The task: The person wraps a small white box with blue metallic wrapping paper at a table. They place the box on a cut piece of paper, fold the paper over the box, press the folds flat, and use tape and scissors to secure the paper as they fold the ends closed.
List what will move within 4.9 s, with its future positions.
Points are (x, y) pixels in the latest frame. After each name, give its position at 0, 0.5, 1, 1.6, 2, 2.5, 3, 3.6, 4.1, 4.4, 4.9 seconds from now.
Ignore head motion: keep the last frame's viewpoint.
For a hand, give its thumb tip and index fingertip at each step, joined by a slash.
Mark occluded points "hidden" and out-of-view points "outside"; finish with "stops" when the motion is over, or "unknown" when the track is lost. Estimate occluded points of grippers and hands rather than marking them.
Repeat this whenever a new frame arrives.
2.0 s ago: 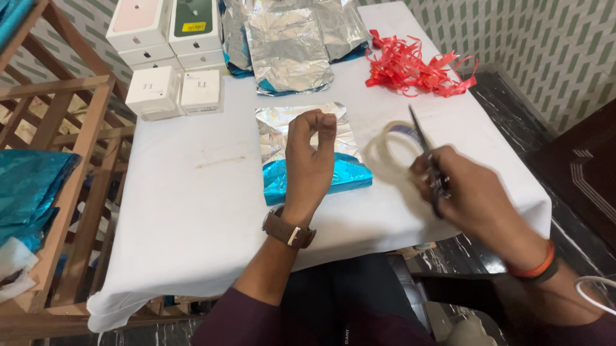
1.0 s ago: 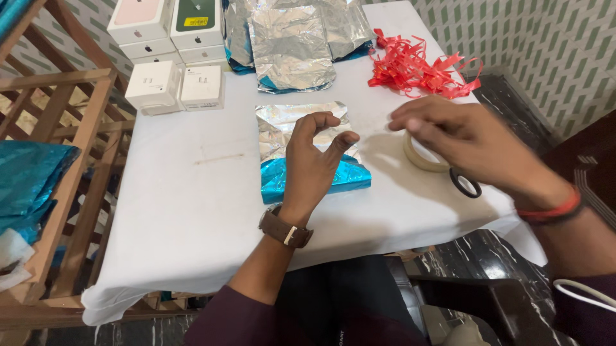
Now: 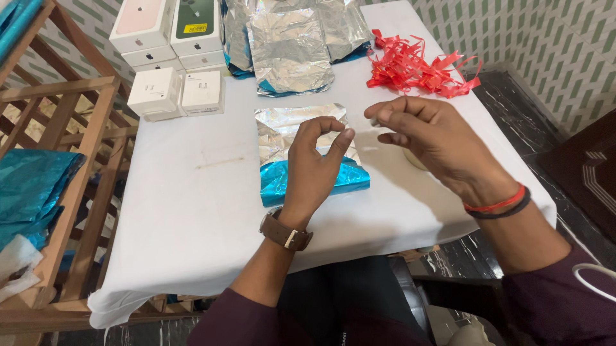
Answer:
blue metallic wrapping paper sheet: (281, 158) (327, 160) (312, 162) (313, 165) (309, 166) (308, 166) (308, 166) (308, 165) (306, 166) (306, 165) (313, 163)
left hand: (350, 134)/(339, 129) (320, 125)/(325, 119) (317, 171)/(299, 145) (309, 162)/(302, 155) (305, 159)/(303, 154) (303, 159)/(302, 155) (303, 159)/(302, 156) (302, 158)/(302, 156) (301, 157)/(302, 155) (300, 156)/(303, 154) (301, 157)/(302, 149)
right hand: (389, 116)/(377, 119) (329, 175)/(346, 105) (328, 163)/(339, 109) (347, 128)/(338, 115) (319, 148)/(318, 148) (315, 149)/(317, 150) (316, 151)/(317, 153) (315, 154)/(317, 154) (311, 156)/(318, 141) (310, 158)/(319, 131) (324, 136)/(325, 125)

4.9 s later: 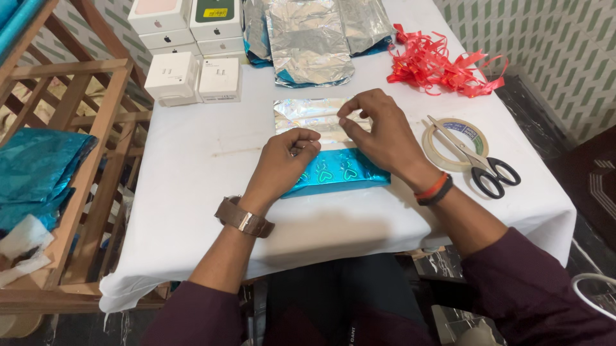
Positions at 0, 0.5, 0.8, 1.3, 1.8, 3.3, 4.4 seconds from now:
blue metallic wrapping paper sheet: (331, 154) (325, 154) (332, 155) (332, 152) (334, 149) (312, 168) (327, 161)
left hand: (317, 147)/(318, 140) (319, 146)/(318, 145) (318, 148)/(318, 146) (319, 148)/(322, 144) (310, 150)/(320, 146) (290, 179)/(279, 171) (323, 199)/(327, 172)
right hand: (342, 126)/(344, 115) (332, 149)/(333, 146) (328, 111)/(329, 100) (316, 101)/(322, 98) (317, 95)/(324, 88) (332, 191)/(341, 181) (329, 199)/(333, 184)

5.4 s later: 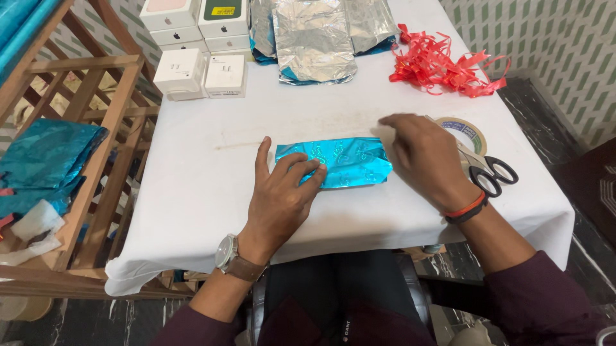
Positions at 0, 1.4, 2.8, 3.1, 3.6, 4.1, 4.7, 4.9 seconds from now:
blue metallic wrapping paper sheet: (335, 162) (327, 164) (334, 156) (339, 157) (316, 153) (332, 154) (334, 149) (334, 148)
black-handled scissors: (475, 161) (475, 161) (475, 161) (475, 161) (475, 161) (475, 161) (452, 144) (473, 139)
left hand: (316, 179)/(323, 170) (311, 181)/(321, 169) (321, 169)/(321, 145) (318, 167)/(323, 148) (333, 173)/(341, 144) (335, 172)/(341, 148) (329, 170)/(339, 149) (330, 171)/(338, 150)
right hand: (396, 138)/(384, 125) (350, 189)/(333, 171) (354, 166)/(349, 140) (352, 166)/(345, 141) (357, 160)/(344, 130) (398, 149)/(400, 120) (450, 145)/(454, 124) (464, 138)/(471, 113)

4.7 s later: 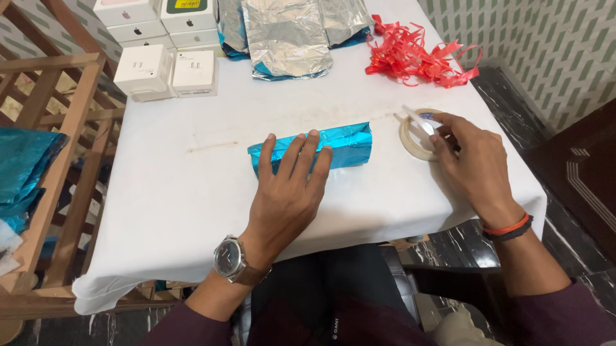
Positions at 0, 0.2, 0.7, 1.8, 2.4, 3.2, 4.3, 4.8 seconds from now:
black-handled scissors: (438, 137) (460, 132) (445, 152) (395, 197) (389, 208) (421, 203) (470, 131) (461, 135)
roll of clear tape: (426, 133) (426, 133) (427, 129) (359, 157) (355, 170) (361, 197) stops
left hand: (314, 170)/(323, 148) (315, 171)/(322, 149) (324, 178)/(322, 153) (317, 171)/(310, 134) (315, 167)/(313, 150) (316, 163)/(314, 154) (315, 165)/(315, 151) (314, 164)/(316, 147)
right hand: (434, 137)/(437, 116) (448, 129)/(453, 103) (427, 159)/(437, 144) (401, 202)/(382, 181) (399, 213)/(378, 192) (415, 204)/(397, 188) (478, 111)/(437, 116) (438, 149)/(430, 118)

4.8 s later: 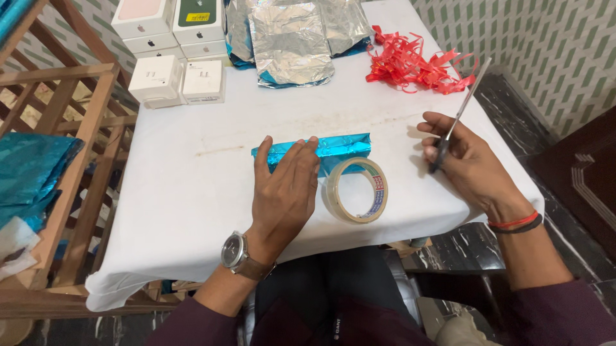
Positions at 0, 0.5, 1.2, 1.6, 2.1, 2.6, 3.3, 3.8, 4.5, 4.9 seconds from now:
black-handled scissors: (449, 135) (381, 225) (358, 220) (366, 222) (365, 231) (360, 245) (432, 136) (438, 136) (446, 151) (446, 151)
roll of clear tape: (356, 189) (356, 189) (356, 189) (356, 189) (355, 211) (355, 209) (426, 134) stops
left hand: (313, 164)/(314, 147) (316, 162)/(317, 145) (317, 166)/(319, 151) (315, 165)/(316, 143) (318, 166)/(316, 150) (321, 168)/(317, 144) (341, 181)/(322, 174) (338, 178)/(319, 180) (331, 175)/(313, 182) (330, 176)/(313, 183)
right hand: (433, 150)/(426, 121) (443, 211)/(360, 251) (397, 206)/(340, 239) (340, 251)/(346, 247) (357, 248)/(369, 236) (361, 253)/(360, 236) (432, 155)/(436, 149) (423, 166)/(432, 119) (362, 188)/(355, 157) (342, 185)/(341, 171)

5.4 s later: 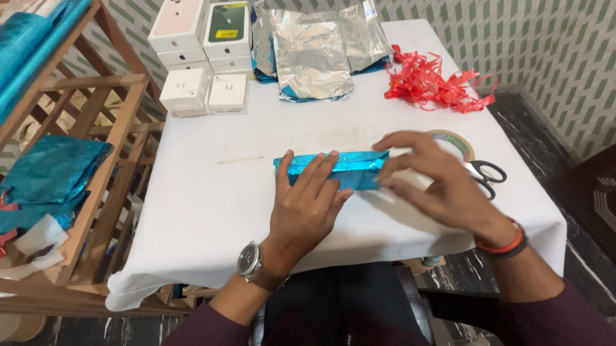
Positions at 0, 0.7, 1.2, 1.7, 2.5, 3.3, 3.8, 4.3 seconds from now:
left hand: (349, 191)/(332, 188) (337, 184)/(333, 166) (334, 181)/(329, 165) (334, 182)/(330, 165) (338, 189)/(335, 176) (330, 196)/(326, 174) (324, 199)/(334, 171) (325, 198)/(332, 170)
right hand: (390, 184)/(388, 176) (353, 168)/(351, 160) (353, 177)/(342, 163) (346, 207)/(335, 164) (361, 185)/(348, 152) (373, 191)/(360, 146) (372, 193)/(367, 161) (364, 193)/(372, 173)

